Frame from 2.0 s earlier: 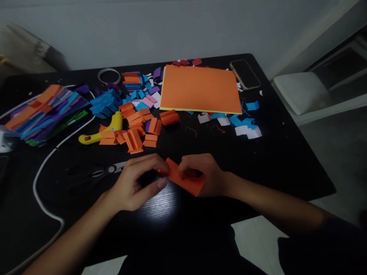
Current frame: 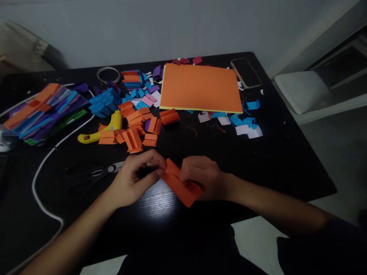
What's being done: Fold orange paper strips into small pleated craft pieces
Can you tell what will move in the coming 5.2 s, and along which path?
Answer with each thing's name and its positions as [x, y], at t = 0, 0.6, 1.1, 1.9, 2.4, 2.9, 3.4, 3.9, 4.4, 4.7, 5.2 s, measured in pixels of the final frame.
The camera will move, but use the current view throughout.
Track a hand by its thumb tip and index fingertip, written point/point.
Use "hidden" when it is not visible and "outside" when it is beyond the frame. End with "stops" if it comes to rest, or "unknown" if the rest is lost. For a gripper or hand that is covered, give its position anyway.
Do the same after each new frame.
pleated orange paper piece: [181, 183] [179, 186] [176, 190] [175, 189] [172, 189] [172, 190] [172, 187] [168, 187] [172, 189] [170, 191] [173, 190]
left hand: [163, 167]/[164, 172] [161, 162]/[164, 170] [162, 171]/[162, 166] [167, 168]/[163, 164] [167, 167]/[164, 165] [169, 171]/[164, 166] [168, 166]/[164, 162] [167, 164]/[166, 163] [166, 167]/[168, 167] stops
right hand: [179, 186]/[186, 189] [183, 182]/[184, 196] [185, 185]/[186, 200] [174, 168]/[166, 161] [170, 165]/[168, 160] [169, 167]/[168, 162] [171, 164]/[169, 159] [170, 164]/[169, 159] [170, 166]/[169, 160] stops

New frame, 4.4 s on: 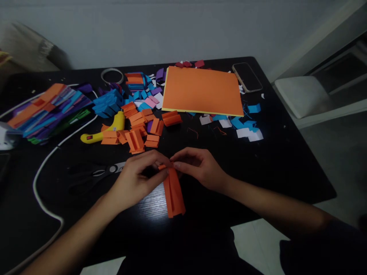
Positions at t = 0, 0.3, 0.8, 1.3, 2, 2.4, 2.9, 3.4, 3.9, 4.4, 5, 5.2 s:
pleated orange paper piece: [173, 190] [172, 192] [175, 191] [169, 193] [170, 190] [174, 190] [171, 192] [168, 191] [170, 190] [171, 187] [171, 180] [170, 180]
right hand: [172, 167]/[170, 161] [171, 169]/[172, 163] [172, 168]/[172, 163] [171, 169]/[173, 165] [175, 169]/[170, 160] [172, 168]/[173, 161] [178, 173]/[169, 163] [175, 180]/[168, 173] [174, 174]/[171, 171] [175, 174]/[172, 169] [175, 172]/[172, 166] [175, 172]/[172, 165]

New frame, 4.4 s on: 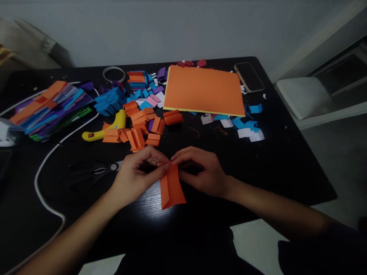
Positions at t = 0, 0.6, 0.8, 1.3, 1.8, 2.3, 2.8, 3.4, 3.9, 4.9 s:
pleated orange paper piece: [171, 186] [172, 179] [171, 179] [172, 185] [174, 189] [172, 190] [171, 186] [175, 184] [180, 178] [170, 181]
right hand: [176, 173]/[173, 168] [176, 171]/[173, 165] [176, 171]/[173, 164] [177, 169]/[173, 165] [178, 171]/[175, 166] [178, 169]/[169, 170] [175, 169]/[172, 163] [175, 163]/[173, 159] [172, 166]/[172, 159] [173, 166]/[173, 162]

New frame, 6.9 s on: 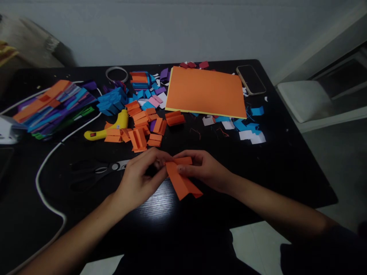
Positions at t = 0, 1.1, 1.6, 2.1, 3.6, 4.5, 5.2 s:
pleated orange paper piece: [181, 178] [183, 164] [186, 168] [181, 166] [188, 157] [178, 175] [173, 181]
left hand: [169, 165]/[172, 162] [171, 167]/[173, 165] [172, 170]/[173, 165] [164, 161]/[168, 158] [172, 166]/[171, 163] [163, 160]/[168, 159] [167, 166]/[168, 161]
right hand: [175, 171]/[171, 162] [178, 166]/[179, 162] [178, 170]/[182, 166] [183, 159]/[172, 151] [176, 164]/[177, 163] [187, 171]/[174, 166] [174, 178]/[175, 160]

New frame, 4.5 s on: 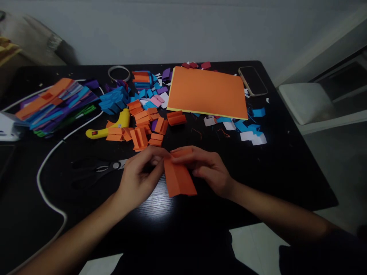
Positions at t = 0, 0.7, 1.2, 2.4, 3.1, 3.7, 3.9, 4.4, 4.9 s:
pleated orange paper piece: [179, 175] [174, 181] [177, 164] [173, 164] [177, 157] [178, 161] [176, 164] [176, 158] [174, 165]
left hand: [164, 159]/[169, 159] [168, 166]/[169, 161] [173, 162]/[168, 165] [171, 161]/[170, 163] [176, 166]/[175, 164] [166, 169]/[178, 164] [166, 167]/[177, 164] [174, 166]/[177, 161] [174, 165]/[177, 162]
right hand: [188, 171]/[175, 166] [175, 177]/[176, 160] [178, 164]/[176, 149] [179, 161]/[179, 148] [184, 155]/[186, 144] [183, 160]/[188, 150] [180, 163]/[183, 151] [179, 164]/[187, 153] [182, 161]/[186, 156]

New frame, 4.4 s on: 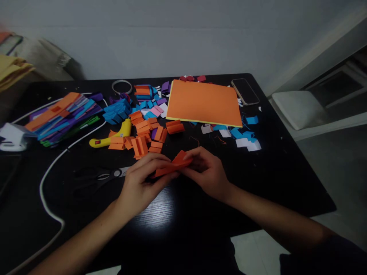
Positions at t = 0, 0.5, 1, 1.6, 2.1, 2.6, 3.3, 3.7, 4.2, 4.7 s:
pleated orange paper piece: [175, 165] [173, 172] [170, 166] [170, 169] [172, 173] [172, 176] stops
left hand: [173, 172]/[176, 168] [173, 172]/[175, 169] [171, 170]/[172, 171] [170, 168]/[169, 166] [168, 168]/[165, 170] [171, 168]/[171, 167] [170, 166]/[169, 163] [172, 166]/[167, 164] [173, 168]/[168, 164] [170, 168]/[170, 166]
right hand: [177, 171]/[185, 161] [181, 168]/[184, 163] [178, 174]/[178, 164] [176, 173]/[179, 162] [179, 165]/[181, 158] [177, 169]/[177, 159] [179, 172]/[175, 156] [178, 166]/[176, 158] stops

